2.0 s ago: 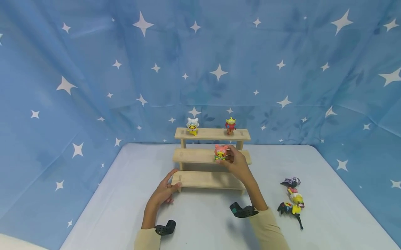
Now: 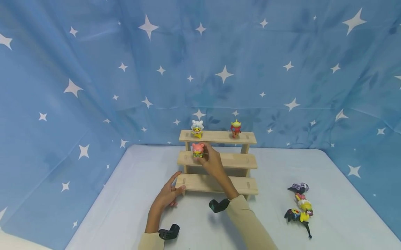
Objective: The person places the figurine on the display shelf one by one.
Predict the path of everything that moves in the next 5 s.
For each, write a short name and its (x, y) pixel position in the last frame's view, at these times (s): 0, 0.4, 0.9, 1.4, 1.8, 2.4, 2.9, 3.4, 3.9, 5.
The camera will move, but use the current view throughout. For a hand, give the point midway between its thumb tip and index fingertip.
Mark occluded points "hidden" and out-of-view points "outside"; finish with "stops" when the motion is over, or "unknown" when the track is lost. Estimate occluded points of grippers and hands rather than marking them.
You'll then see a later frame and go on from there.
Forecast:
right hand: (199, 152) (199, 152) (200, 154) (200, 154) (200, 154) (200, 154) (199, 154) (199, 154) (200, 154) (217, 160)

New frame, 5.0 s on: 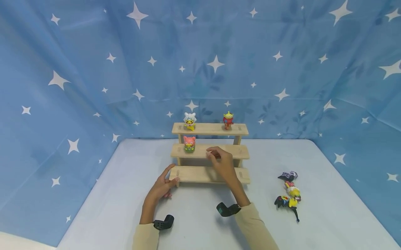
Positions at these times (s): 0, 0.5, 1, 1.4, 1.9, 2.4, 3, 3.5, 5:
pink bear figurine in white and yellow: (292, 190) (292, 190) (292, 190) (292, 190) (289, 189) (287, 187) (290, 183) (288, 169) (273, 161)
right hand: (210, 152) (230, 154) (276, 163) (301, 180) (296, 185) (292, 187) (296, 181) (293, 164) (276, 158)

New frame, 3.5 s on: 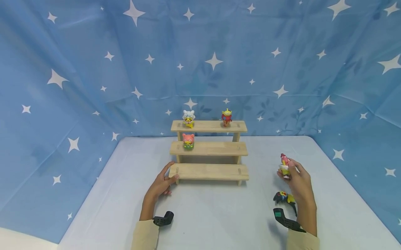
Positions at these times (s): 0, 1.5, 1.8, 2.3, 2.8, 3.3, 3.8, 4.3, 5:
pink bear figurine in white and yellow: (285, 166) (271, 158) (271, 156) (268, 156) (262, 151) (249, 145) (238, 142) (227, 142) (227, 141)
right hand: (292, 160) (275, 155) (275, 154) (270, 155) (264, 152) (247, 145) (239, 144) (228, 144) (228, 145)

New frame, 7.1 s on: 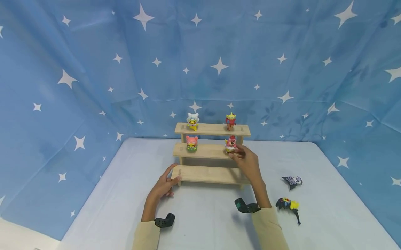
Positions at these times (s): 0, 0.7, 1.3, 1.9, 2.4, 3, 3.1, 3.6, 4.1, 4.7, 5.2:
black and purple Kuromi figurine: (293, 182) (289, 180) (286, 179) (289, 182) (281, 170) (268, 167) (264, 166) (244, 168) (218, 171) (197, 166) (192, 168)
right hand: (237, 150) (286, 162) (290, 181) (292, 188) (281, 173) (268, 168) (264, 168) (244, 170) (219, 173) (198, 167) (193, 168)

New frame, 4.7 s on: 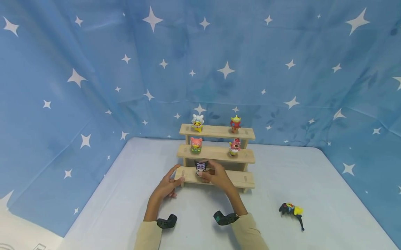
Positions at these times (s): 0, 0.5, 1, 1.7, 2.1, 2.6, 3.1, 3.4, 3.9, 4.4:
right hand: (202, 169) (197, 170) (197, 170) (198, 174) (198, 175) (198, 175) (198, 175) (198, 176) (201, 174) (221, 177)

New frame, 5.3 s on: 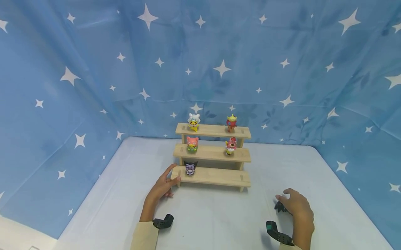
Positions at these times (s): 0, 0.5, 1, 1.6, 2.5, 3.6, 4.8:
black-hooded Pikachu figurine: (282, 206) (284, 203) (284, 203) (277, 184) (273, 181) (243, 172) (232, 171)
right hand: (285, 196) (283, 204) (289, 208) (279, 185) (269, 176) (242, 174) (232, 172)

